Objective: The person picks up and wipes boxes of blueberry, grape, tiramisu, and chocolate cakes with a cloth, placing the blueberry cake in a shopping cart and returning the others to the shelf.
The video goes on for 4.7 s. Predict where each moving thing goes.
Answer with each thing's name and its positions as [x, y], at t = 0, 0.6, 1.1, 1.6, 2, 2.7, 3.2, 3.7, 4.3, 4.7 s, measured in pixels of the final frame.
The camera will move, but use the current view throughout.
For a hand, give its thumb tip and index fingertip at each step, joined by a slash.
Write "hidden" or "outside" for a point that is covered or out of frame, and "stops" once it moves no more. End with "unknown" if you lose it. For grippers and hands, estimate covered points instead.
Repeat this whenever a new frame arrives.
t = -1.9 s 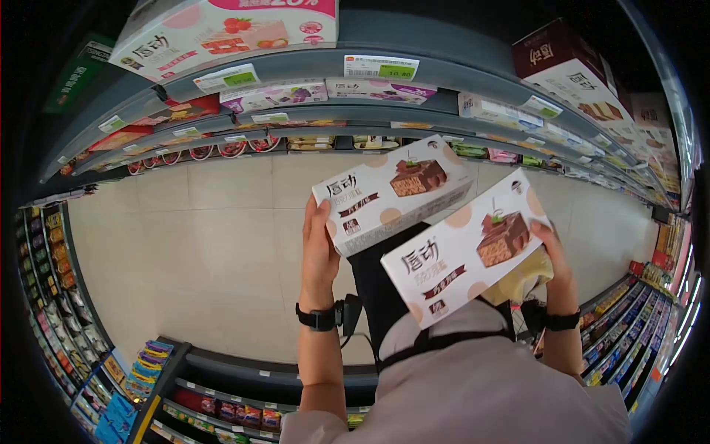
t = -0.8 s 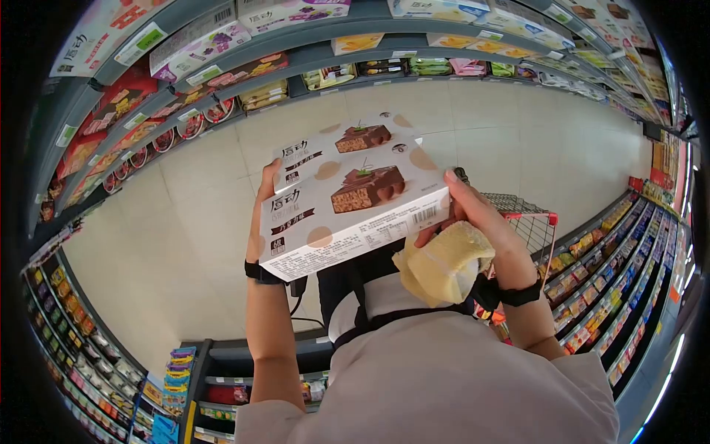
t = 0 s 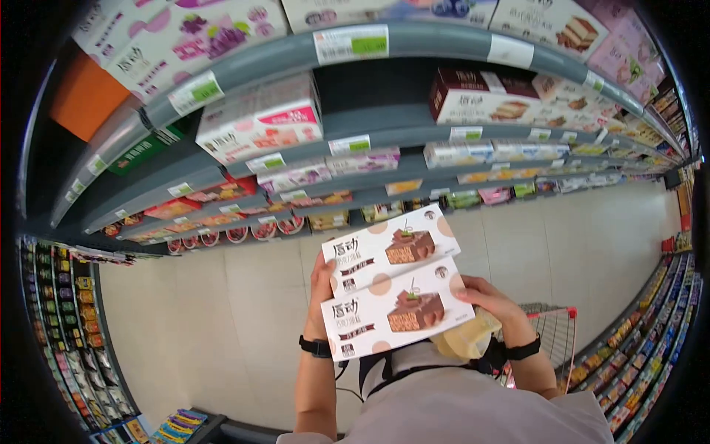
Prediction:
white chocolate cake box: [390, 244] [372, 133] [368, 107] [368, 109] [380, 110] [385, 114] [392, 113] [379, 119] stops
white chocolate cake box: [397, 309] [503, 241] [477, 208] [462, 205] [486, 239] [490, 233] [494, 237] [458, 182] [390, 76] [385, 79]
yellow cloth: [468, 336] [556, 269] [543, 254] [525, 253] [534, 264] [538, 254] [540, 258] [519, 231] [460, 117] [452, 128]
left hand: [334, 263]/[339, 248] [349, 182]/[319, 144] [326, 123]/[307, 90] [328, 118]/[308, 89] [341, 109]/[330, 77] [359, 108]/[349, 77] [362, 107]/[350, 83] [371, 106]/[367, 78] [321, 88]/[315, 74] [309, 101]/[302, 82]
right hand: [458, 292]/[445, 285] [569, 223]/[541, 209] [558, 210]/[530, 197] [543, 210]/[518, 193] [547, 221]/[526, 202] [553, 206]/[528, 183] [552, 212]/[529, 189] [541, 181]/[518, 170] [463, 70]/[458, 69] [454, 80]/[452, 72]

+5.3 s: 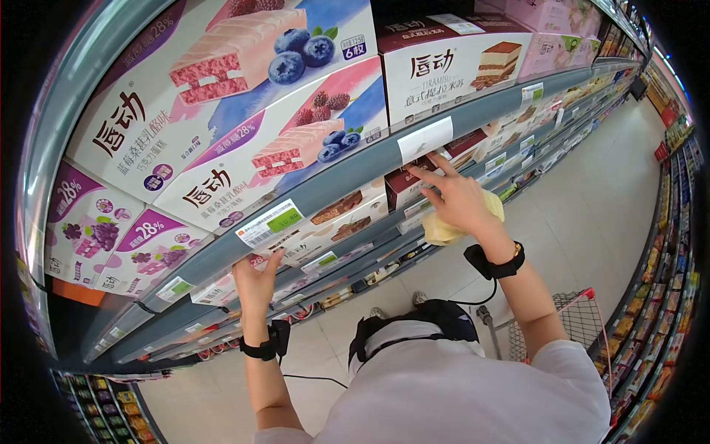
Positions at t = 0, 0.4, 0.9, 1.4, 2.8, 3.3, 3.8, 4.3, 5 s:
yellow cloth: [453, 224] [452, 219] [446, 215] [428, 235] [510, 141] [518, 137] [522, 165] [557, 190] [525, 283]
maroon and white tiramisu cake box: [453, 67] [453, 67] [453, 67] [453, 67] [453, 67] [455, 72] [473, 75] [517, 117] [469, 237]
left hand: [280, 253]/[260, 241] [281, 257]/[251, 244] [288, 263]/[261, 251] [289, 265]/[263, 252] [318, 274]/[279, 268] [340, 286]/[307, 281] [453, 187]/[455, 124] [488, 181]/[542, 132] [422, 238]/[409, 224]
right hand: [427, 191]/[413, 168] [420, 188]/[411, 172] [419, 186]/[412, 170] [408, 207]/[394, 178] [519, 84]/[520, 35] [522, 82]/[527, 44] [530, 116]/[541, 82] [578, 165]/[606, 142] [528, 228]/[514, 228]

